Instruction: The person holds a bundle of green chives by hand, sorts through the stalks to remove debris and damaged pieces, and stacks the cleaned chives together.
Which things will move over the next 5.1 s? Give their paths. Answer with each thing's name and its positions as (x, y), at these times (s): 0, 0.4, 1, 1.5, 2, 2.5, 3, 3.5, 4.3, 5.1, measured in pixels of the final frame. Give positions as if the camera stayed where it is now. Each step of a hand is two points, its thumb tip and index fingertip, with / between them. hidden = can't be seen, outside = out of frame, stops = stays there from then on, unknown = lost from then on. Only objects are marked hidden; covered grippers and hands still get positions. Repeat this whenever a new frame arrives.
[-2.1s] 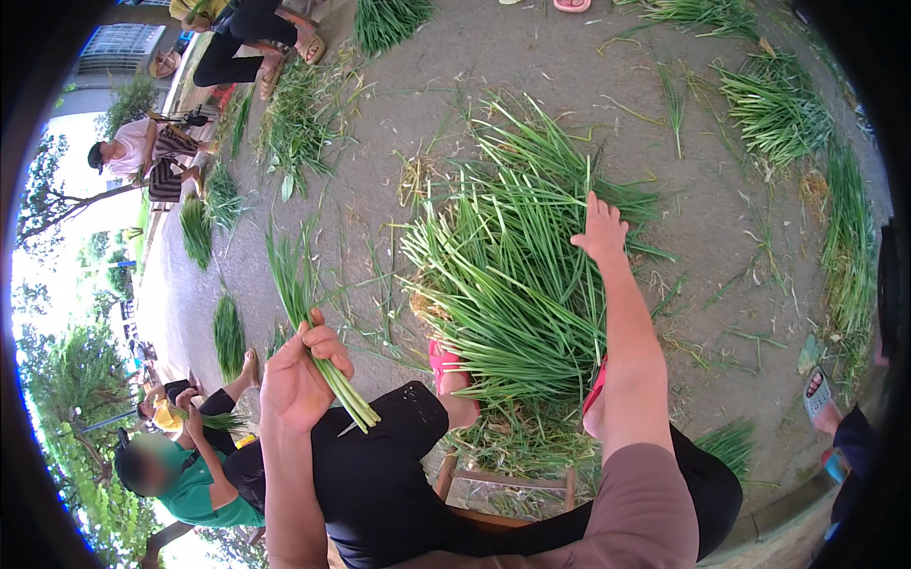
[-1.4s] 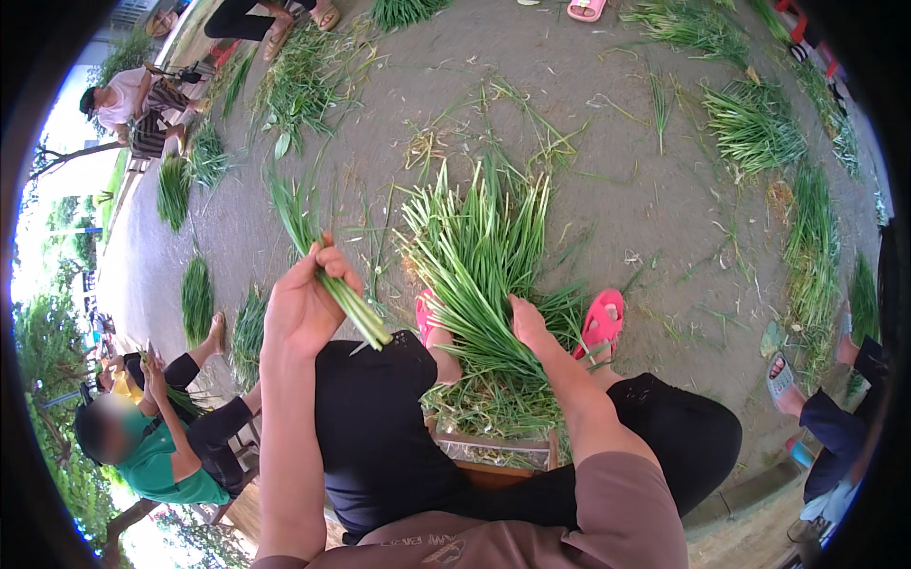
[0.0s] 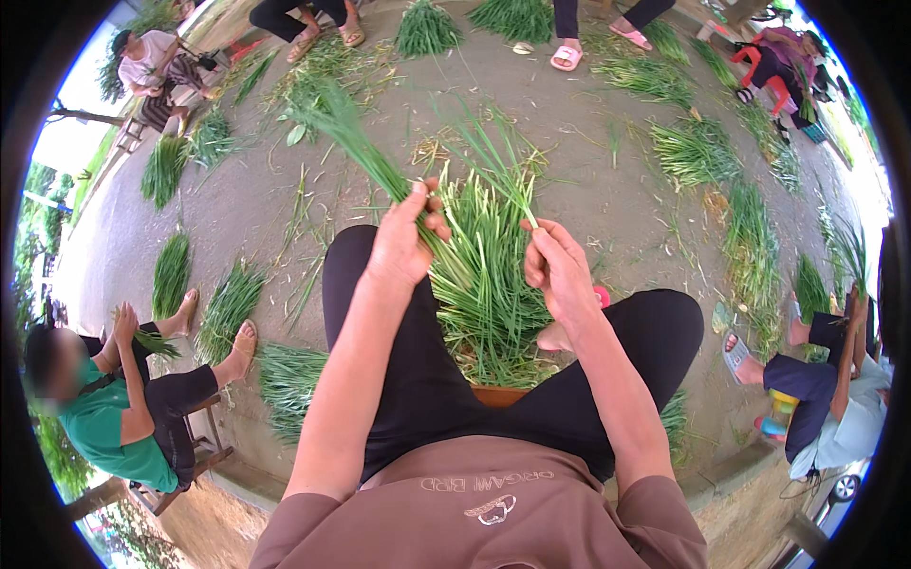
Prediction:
bundle of green chives: (397, 185) (418, 190) (454, 196) (356, 207) (347, 217) (346, 224) (349, 221) (352, 220) (359, 221) (362, 220)
a few chive stalks: (504, 174) (535, 163) (474, 218) hidden hidden hidden hidden hidden hidden hidden
left hand: (420, 183)/(432, 184) (441, 188)/(455, 189) (467, 193)/(484, 181) (337, 178)/(352, 182) (335, 186)/(348, 191) (331, 189)/(345, 193) (334, 186)/(347, 189) (338, 185)/(353, 190) (347, 184)/(363, 187) (346, 184)/(364, 186)
right hand: (542, 230)/(526, 226) (563, 222)/(553, 201) (508, 249)/(499, 257) (495, 281)/(494, 280) (491, 357)/(485, 352) (519, 322)/(514, 302) (467, 327)/(468, 302) (473, 325)/(472, 317) (470, 322)/(476, 315) (493, 348)/(488, 343)

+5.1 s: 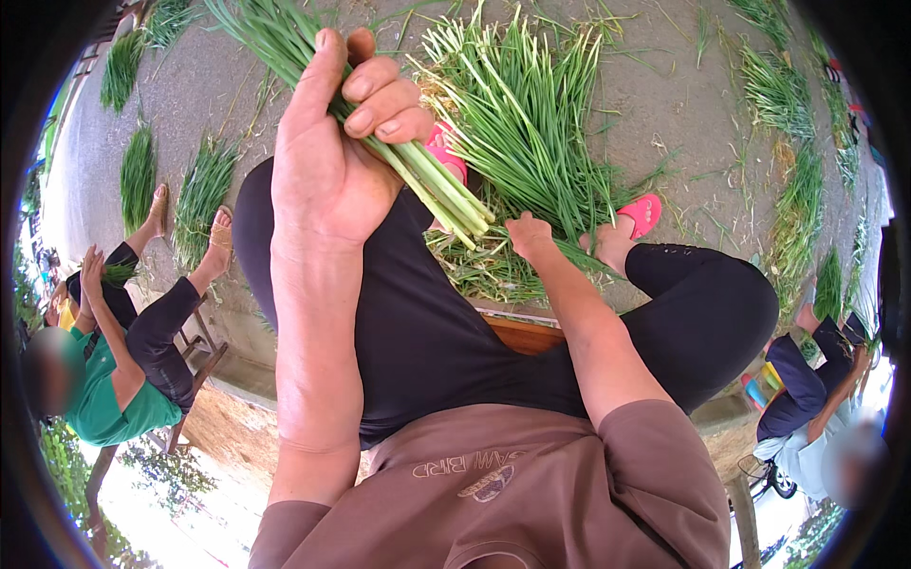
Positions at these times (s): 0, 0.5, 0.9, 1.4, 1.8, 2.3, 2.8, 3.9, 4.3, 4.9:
bundle of green chives: (356, 108) (383, 101) (421, 91) (469, 64) (495, 78) (544, 77) (484, 42) (483, 49) (487, 56) (501, 45)
small bunch of chive stalks: hidden (543, 210) (612, 180) (746, 158) (740, 149) (590, 114) (550, 65) (555, 76) (585, 82) (582, 81)
left hand: (320, 38)/(360, 40) (360, 25)/(397, 34) (414, 27)/(445, 35) (514, 47)/(528, 47) (554, 67)/(571, 71) (583, 67)/(594, 61) (549, 57)/(534, 24) (566, 84)/(543, 75) (574, 92)/(549, 76) (576, 100)/(555, 88)
right hand: (518, 238)/(512, 229) (513, 220)/(523, 198) (586, 173)/(597, 177) (739, 134)/(725, 133) (714, 128)/(736, 125) (630, 177)/(636, 146) (625, 169)/(616, 128) (625, 162)/(625, 135) (643, 144)/(638, 127) (619, 164)/(615, 141)

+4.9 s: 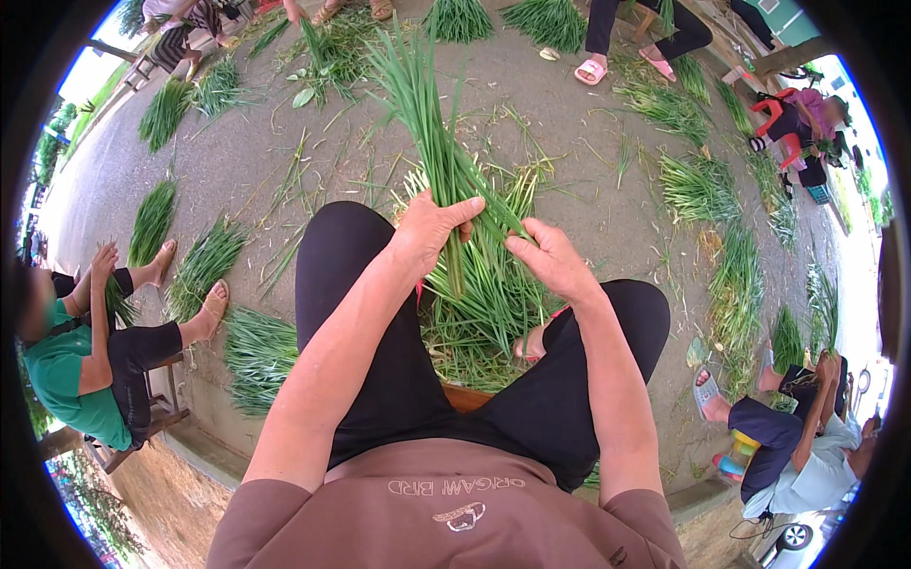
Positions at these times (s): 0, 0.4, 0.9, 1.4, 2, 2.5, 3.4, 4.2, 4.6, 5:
bundle of green chives: (440, 174) (441, 178) (431, 190) (460, 182) (454, 180) (419, 181) (453, 178) (369, 179) (343, 193) (338, 204)
small bunch of chive stalks: (484, 192) (512, 171) (508, 183) (504, 196) (501, 196) (634, 202) hidden hidden hidden hidden
left hand: (479, 202)/(470, 199) (478, 200)/(477, 194) (467, 194)/(469, 188) (491, 212)/(491, 203) (488, 214)/(488, 206) (451, 181)/(455, 174) (483, 193)/(488, 186) (361, 141)/(371, 148) (329, 147)/(344, 144) (328, 157)/(343, 155)
right hand: (508, 239)/(509, 229) (538, 217)/(536, 226) (655, 201)/(646, 200) (490, 236)/(494, 220) (506, 235)/(492, 232) (633, 198)/(623, 198) (477, 238)/(481, 236) (524, 234)/(524, 234) (506, 287)/(509, 281) (448, 321)/(453, 307)

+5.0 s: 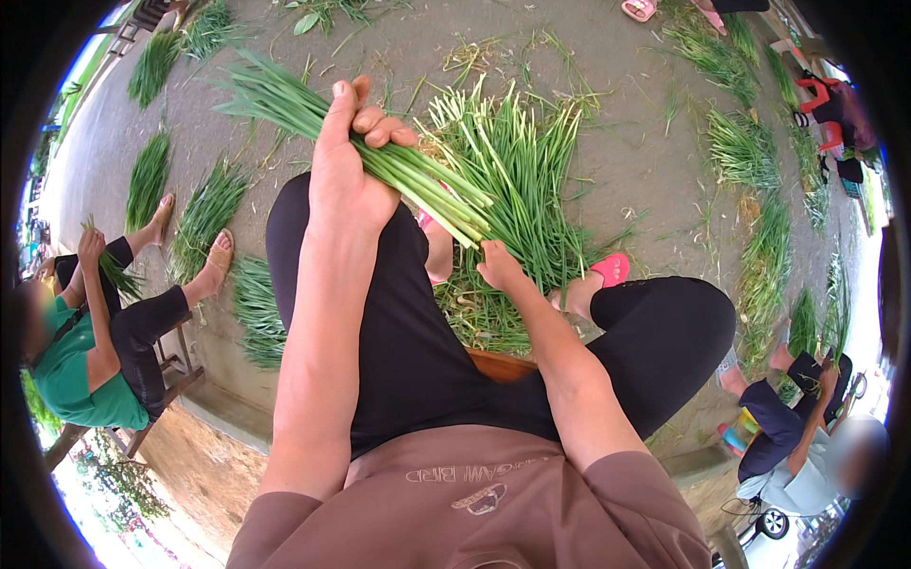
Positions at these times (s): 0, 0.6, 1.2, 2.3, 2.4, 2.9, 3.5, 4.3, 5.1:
bundle of green chives: (362, 147) (335, 146) (330, 144) (367, 139) (367, 136) (387, 166) (415, 155) (381, 155) (442, 167)
handful of chive stalks: hidden hidden (477, 238) (577, 204) (580, 207) (574, 243) (573, 259) (583, 247) (553, 259)
left hand: (344, 84)/(367, 80) (303, 91)/(329, 85) (296, 94)/(319, 87) (372, 92)/(387, 90) (377, 93)/(391, 92) (425, 154)/(428, 151) (453, 168)/(451, 164) (426, 152)/(419, 146) (482, 185)/(479, 172)
right hand: (481, 265)/(486, 248) (480, 238)/(482, 221) (467, 242)/(472, 227) (557, 190)/(559, 166) (559, 193)/(559, 171) (554, 228)/(546, 209) (552, 244)/(544, 222) (570, 220)/(567, 208) (529, 257)/(525, 239)

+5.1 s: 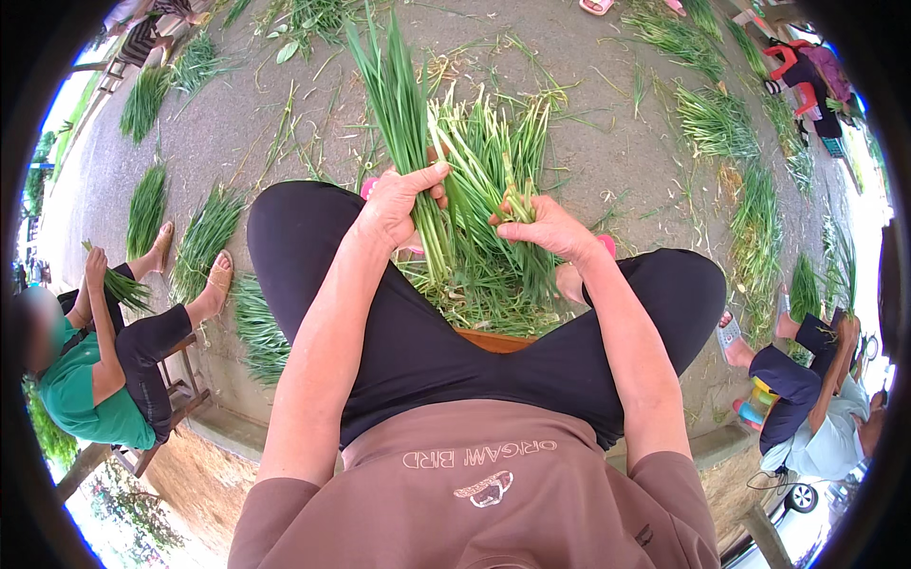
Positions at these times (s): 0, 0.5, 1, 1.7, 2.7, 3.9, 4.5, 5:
bundle of green chives: (410, 156) (406, 158) (458, 173) (431, 166) (458, 168) (451, 166) (433, 172) (419, 173)
handful of chive stalks: (524, 230) (529, 226) (520, 232) (524, 248) (506, 267) (527, 245) (535, 231) (598, 188)
left hand: (446, 167)/(444, 158) (443, 163)/(443, 164) (490, 194)/(489, 185) (465, 175)/(463, 168) (487, 178)/(478, 177) (482, 175)/(478, 183) (464, 182)/(458, 181) (448, 161)/(448, 162)
right hand: (501, 230)/(496, 216) (503, 216)/(499, 208) (491, 223)/(490, 221) (500, 262)/(498, 257) (477, 278)/(478, 271) (491, 233)/(494, 229) (506, 210)/(504, 206) (612, 123)/(610, 117)

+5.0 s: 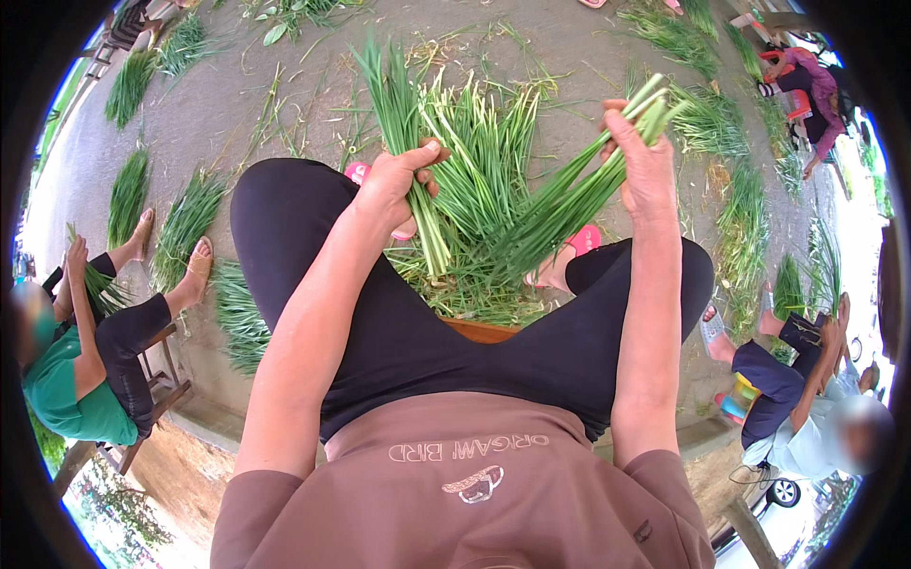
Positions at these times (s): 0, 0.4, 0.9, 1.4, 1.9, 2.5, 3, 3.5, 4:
bundle of green chives: (406, 156) (435, 179) (437, 159) (379, 120) (379, 121) (410, 134) (406, 132) (421, 138) (404, 130)
handful of chive stalks: (591, 178) (544, 164) hidden hidden hidden hidden hidden hidden hidden
left hand: (437, 145)/(437, 146) (449, 147)/(474, 167) (453, 154)/(477, 139) (399, 104)/(396, 94) (399, 107)/(407, 105) (437, 125)/(439, 118) (435, 122)/(439, 125) (449, 133)/(449, 130) (436, 128)/(438, 128)
right hand: (609, 113)/(606, 107) (510, 145)/(508, 115) (433, 273)/(404, 261) (531, 264)/(527, 250) (519, 258)/(522, 255) (497, 207)/(504, 201) (509, 201)/(510, 197) (498, 209)/(507, 207) (620, 151)/(616, 159)

